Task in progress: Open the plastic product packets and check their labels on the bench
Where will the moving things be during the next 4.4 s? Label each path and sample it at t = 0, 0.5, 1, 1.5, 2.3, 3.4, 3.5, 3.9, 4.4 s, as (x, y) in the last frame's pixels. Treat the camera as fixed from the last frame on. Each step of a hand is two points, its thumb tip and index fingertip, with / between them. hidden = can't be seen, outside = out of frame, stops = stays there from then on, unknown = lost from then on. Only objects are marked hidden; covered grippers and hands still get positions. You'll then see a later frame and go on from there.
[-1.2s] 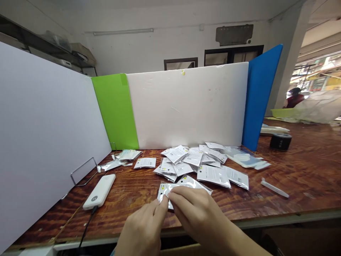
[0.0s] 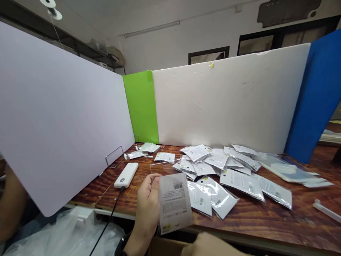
clear packet with white label card: (175, 203) (185, 220) (187, 222) (190, 221) (186, 225) (182, 218) (178, 217) (176, 221) (195, 165)
left hand: (160, 174)/(162, 178) (173, 183)/(176, 190) (173, 188)/(174, 183) (172, 200)/(176, 203) (174, 203)/(174, 197) (173, 193)/(172, 186) (171, 190)/(169, 185) (156, 183)/(158, 176) (167, 190)/(172, 190)
right hand: (174, 247)/(171, 242) (193, 192)/(183, 192) (197, 194)/(189, 186) (204, 202)/(201, 202) (201, 203)/(202, 202) (196, 198)/(199, 195) (194, 199)/(194, 198) (189, 202)/(189, 201) (178, 220)/(168, 217)

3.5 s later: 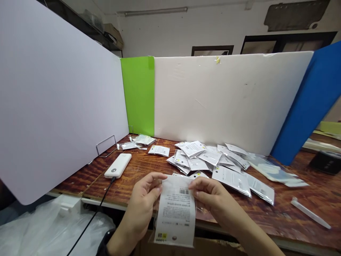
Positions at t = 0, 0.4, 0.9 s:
clear packet with white label card: (176, 211) (171, 215) (194, 159)
left hand: (168, 183)/(166, 179) (151, 175)/(154, 168) (163, 183)/(168, 183)
right hand: (191, 193)/(191, 192) (185, 196)/(184, 195) (171, 212)/(161, 210)

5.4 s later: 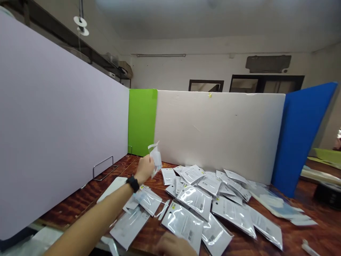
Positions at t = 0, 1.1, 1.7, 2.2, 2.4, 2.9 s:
clear packet with white label card: (156, 159) (183, 222) (197, 209) (178, 212) (177, 206) (179, 208)
left hand: (157, 159)/(154, 159) (185, 202)/(187, 202) (176, 192)/(184, 195) (169, 196)/(175, 192) (166, 194)/(172, 188) (167, 195)/(176, 192)
right hand: outside/(151, 252) (190, 213)/(191, 197) (202, 223)/(199, 215) (196, 226)/(184, 206) (196, 227)/(188, 207) (196, 226)/(184, 210)

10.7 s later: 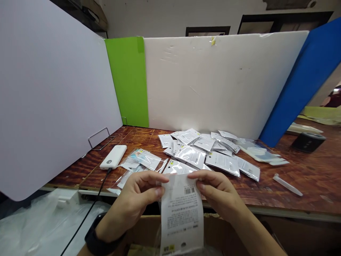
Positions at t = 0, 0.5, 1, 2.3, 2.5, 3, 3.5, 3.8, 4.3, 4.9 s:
clear packet with white label card: (182, 215) (180, 202) (163, 202) (205, 141) stops
clear packet with white label card: (147, 159) (147, 159) (147, 159) (149, 157) (154, 142) (185, 200) (179, 202) (175, 201) (196, 197) (162, 196)
left hand: (167, 189)/(169, 183) (165, 182)/(170, 172) (162, 174)/(161, 167) (160, 160)/(158, 155) (150, 152)/(151, 147) (173, 174)/(179, 178) (176, 169)/(179, 169) (174, 166)/(176, 167) (191, 207)/(209, 209) (161, 163)/(158, 166)
right hand: (197, 182)/(188, 179) (190, 177)/(189, 178) (179, 190)/(177, 196) (179, 190)/(175, 178) (184, 184)/(179, 173) (194, 189)/(198, 154) (184, 193)/(180, 171) (182, 193)/(178, 175) (205, 200)/(197, 194) (242, 189)/(239, 195)

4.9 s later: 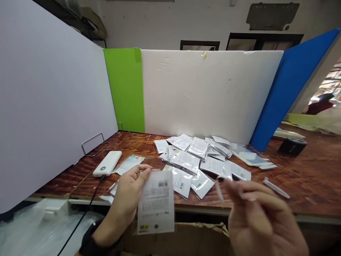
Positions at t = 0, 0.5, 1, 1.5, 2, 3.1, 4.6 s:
clear packet with white label card: (157, 202) (157, 203) (169, 222) (176, 221) (175, 225) (179, 227) (188, 148)
left hand: (156, 168)/(153, 171) (156, 167)/(152, 170) (166, 185)/(166, 183) (159, 189)/(166, 184) (154, 199)/(157, 204) (162, 208)/(165, 208) (131, 177)/(128, 172)
right hand: (230, 191)/(227, 197) (181, 191)/(178, 184) (183, 189)/(169, 186) (185, 191)/(179, 186) (195, 203)/(187, 203) (189, 201)/(190, 202) (185, 178)/(182, 168)

